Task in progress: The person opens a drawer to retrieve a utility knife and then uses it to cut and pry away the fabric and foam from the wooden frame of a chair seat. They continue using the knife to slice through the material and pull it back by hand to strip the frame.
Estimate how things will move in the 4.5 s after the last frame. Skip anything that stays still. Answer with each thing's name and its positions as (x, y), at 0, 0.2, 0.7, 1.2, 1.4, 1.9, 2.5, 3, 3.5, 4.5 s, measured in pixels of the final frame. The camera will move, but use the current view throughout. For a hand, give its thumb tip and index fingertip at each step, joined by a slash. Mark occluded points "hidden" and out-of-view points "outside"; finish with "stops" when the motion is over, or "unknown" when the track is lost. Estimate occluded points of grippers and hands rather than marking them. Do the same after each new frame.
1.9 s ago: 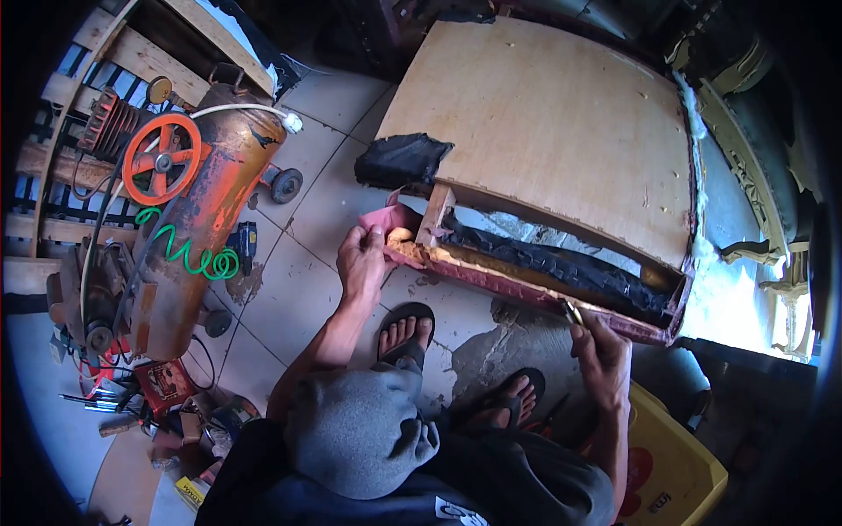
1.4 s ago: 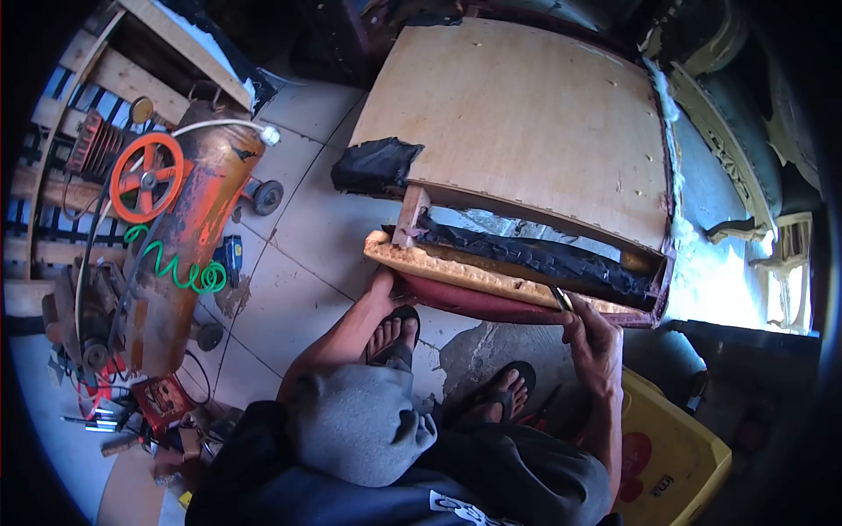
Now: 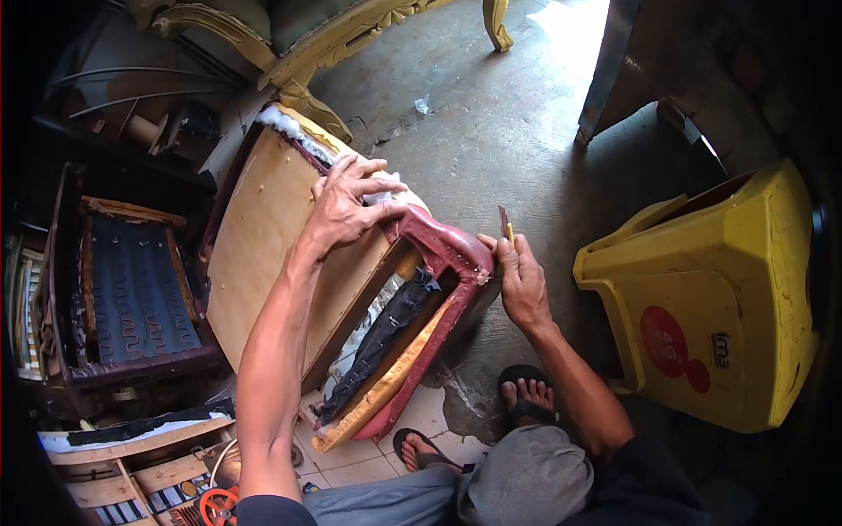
yellow utility knife: (508, 229) (507, 215) (414, 228) (394, 213) (400, 221) (435, 238) (467, 266) (449, 292) (447, 310) (403, 211)
maroon upholstery fabric: (463, 260) (462, 259) (416, 227) (391, 225) (393, 229) (432, 254) (443, 255) (446, 262) (440, 266) (420, 256)
left hand: (398, 206)/(394, 182) (399, 199)/(398, 189) (374, 170)/(374, 163) (342, 166)/(347, 164) (347, 168)/(349, 167) (350, 172)/(353, 169) (351, 170)/(356, 166) (343, 171)/(353, 167) (342, 170)/(353, 166) (337, 169)/(345, 169)
right hand: (503, 235)/(492, 241) (503, 223)/(495, 236) (424, 241)/(448, 241) (406, 226)/(429, 228) (410, 234)/(433, 234) (451, 255)/(465, 250) (478, 285)/(495, 283) (453, 316)/(471, 326) (447, 334)/(466, 351) (405, 230)/(434, 227)

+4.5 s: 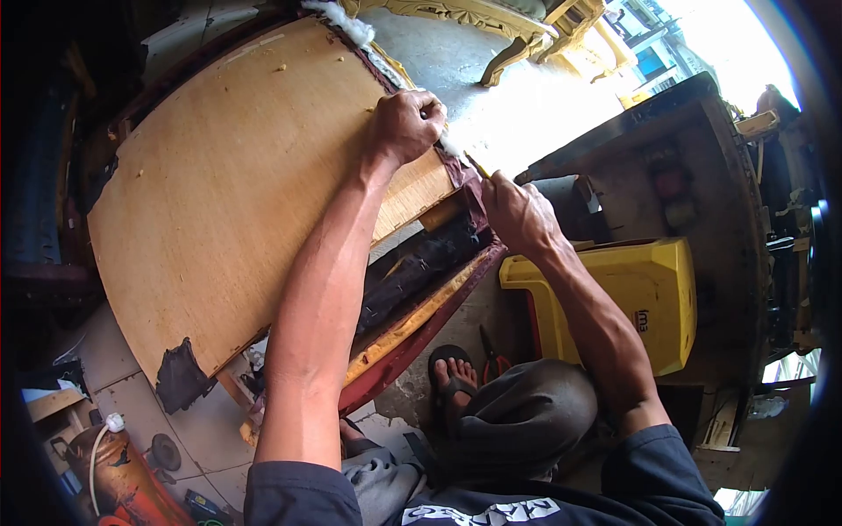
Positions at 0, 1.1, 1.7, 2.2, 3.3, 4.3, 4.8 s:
yellow utility knife: (479, 168) (500, 220) (509, 244) (512, 250) (512, 179) (460, 149) (531, 151)
maroon upholstery fabric: (476, 210) (482, 213) (488, 217) (493, 223) (483, 212) (492, 240) (487, 229)
left hand: (443, 102)/(436, 105) (443, 106)/(437, 108) (444, 103)/(436, 103) (443, 102)/(436, 105) (459, 140)/(461, 129) (442, 126)/(446, 117) (471, 166)/(463, 142)
right hand: (482, 184)/(495, 193) (502, 234)/(514, 233) (516, 258)/(524, 288) (510, 259)/(511, 287) (501, 187)/(506, 195) (467, 170)/(475, 173) (519, 154)/(508, 168)

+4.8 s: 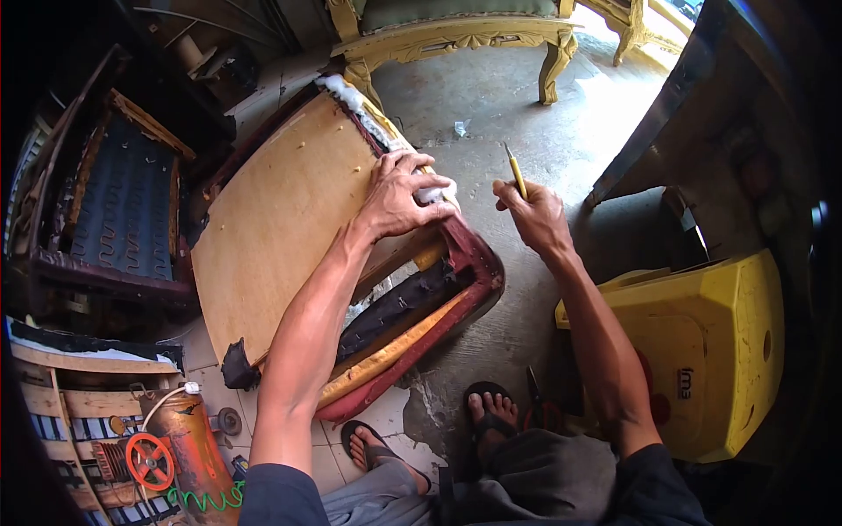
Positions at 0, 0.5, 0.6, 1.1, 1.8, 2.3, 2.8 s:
yellow utility knife: (516, 172) (505, 203) (488, 205) (500, 190) (445, 209) (477, 206) (484, 205)
maroon upholstery fabric: (479, 266) (476, 266) (476, 254) (477, 256) (438, 222) (459, 241) (465, 243)
left hand: (448, 204)/(444, 180) (452, 180)/(441, 175) (447, 179)/(437, 174) (436, 204)/(441, 194) (410, 154)/(405, 149) (438, 205)/(441, 193) (439, 195)/(438, 190)
right hand: (493, 180)/(499, 196) (489, 212)/(485, 214) (475, 210)/(473, 207) (490, 203)/(489, 204) (462, 229)/(470, 219) (485, 222)/(488, 211) (494, 222)/(495, 216)

